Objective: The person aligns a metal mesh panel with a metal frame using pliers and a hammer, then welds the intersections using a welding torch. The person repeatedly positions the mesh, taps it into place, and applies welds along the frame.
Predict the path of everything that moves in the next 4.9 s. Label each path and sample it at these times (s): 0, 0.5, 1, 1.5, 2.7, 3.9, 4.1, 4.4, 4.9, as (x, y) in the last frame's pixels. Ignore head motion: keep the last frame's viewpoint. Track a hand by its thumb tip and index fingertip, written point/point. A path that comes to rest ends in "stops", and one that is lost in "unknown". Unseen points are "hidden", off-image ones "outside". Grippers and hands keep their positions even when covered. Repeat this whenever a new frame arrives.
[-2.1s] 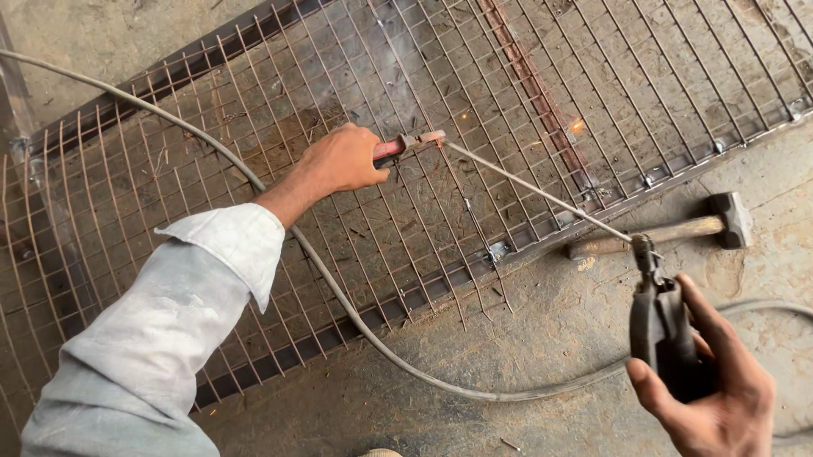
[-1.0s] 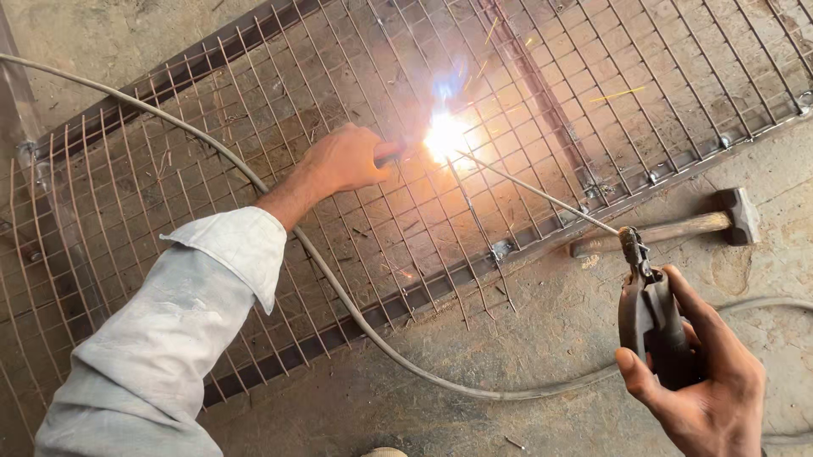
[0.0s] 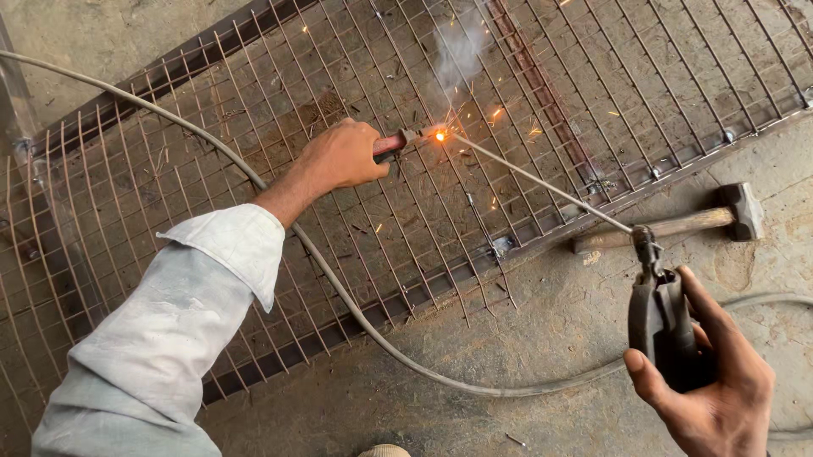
red-handled pliers: (399, 141) (397, 142) (397, 141) (399, 141) (393, 143) (406, 135) (414, 124) (392, 118) (394, 75)
black welding electrode holder with rod: (659, 315) (649, 314) (647, 314) (651, 316) (658, 317) (667, 317) (688, 322) (716, 337) (732, 322)
left hand: (385, 168)/(365, 157) (384, 167)/(373, 153) (384, 166)/(367, 156) (384, 167)/(365, 158) (383, 165)/(366, 155) (393, 157)/(372, 156) (406, 136)/(385, 147) (386, 120)/(368, 133) (376, 79)/(395, 100)
right hand: (628, 349)/(693, 274) (621, 351)/(678, 276) (619, 352)/(677, 275) (620, 350)/(683, 276) (625, 351)/(692, 279) (634, 349)/(702, 281) (650, 352)/(724, 285) (676, 364)/(756, 296) (688, 356)/(780, 290)

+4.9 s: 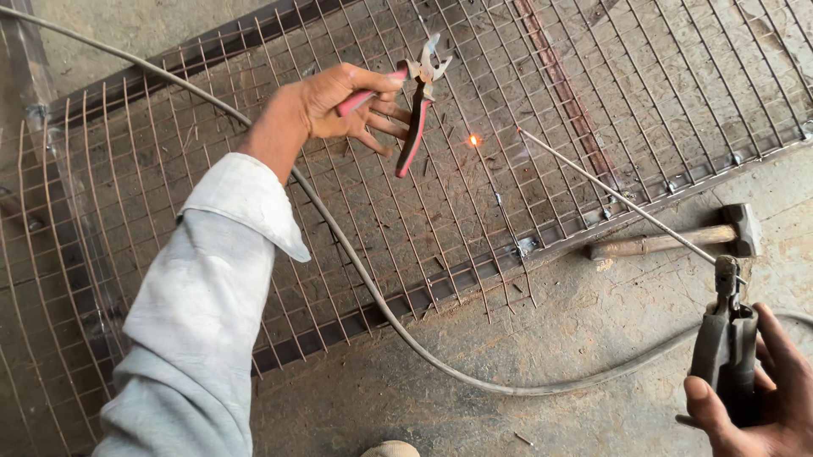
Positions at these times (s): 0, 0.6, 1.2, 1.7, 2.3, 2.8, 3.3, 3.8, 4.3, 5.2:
red-handled pliers: (414, 84) (406, 97) (408, 96) (398, 86) (398, 98) (419, 89) (397, 76) (402, 77) (397, 89) (417, 108)
black welding electrode holder with rod: (727, 348) (717, 352) (712, 352) (717, 358) (712, 361) (707, 358) (708, 365) (719, 376) (731, 392) outside
left hand: (397, 86)/(411, 108) (405, 106)/(411, 112) (398, 119)/(382, 118) (397, 88)/(386, 102) (400, 106)/(400, 116) (407, 90)/(421, 107) (402, 75)/(402, 95) (418, 77)/(413, 86) (391, 106)/(382, 114) (422, 132)/(391, 134)
right hand: (684, 379)/(772, 320) (676, 381)/(762, 321) (669, 380)/(754, 321) (680, 390)/(760, 327) (673, 388)/(753, 327) (669, 388)/(745, 325) (668, 392)/(750, 331) (684, 408)/(761, 344) (700, 415)/(758, 373) (793, 386)/outside

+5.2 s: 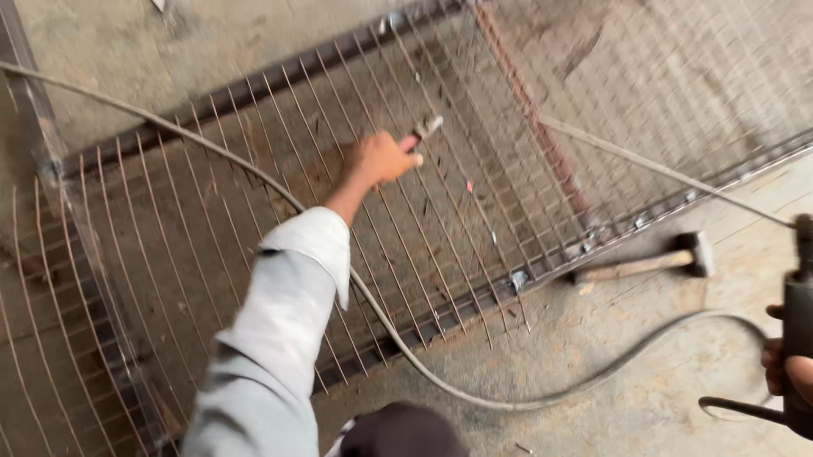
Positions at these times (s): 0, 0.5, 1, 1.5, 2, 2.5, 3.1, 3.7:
black welding electrode holder with rod: (799, 317) outside (584, 256) (576, 258) (572, 256) (575, 248) (576, 243) (559, 254)
left hand: (420, 161)/(390, 162) (416, 166)/(393, 161) (407, 172)/(384, 168) (414, 171)/(391, 169) stops
right hand: (750, 378)/(803, 330) (764, 380)/outside (559, 301)/(594, 210) (551, 298)/(588, 215) (551, 298)/(585, 214) (555, 293)/(586, 203) (554, 291)/(585, 200) (539, 301)/(568, 212)

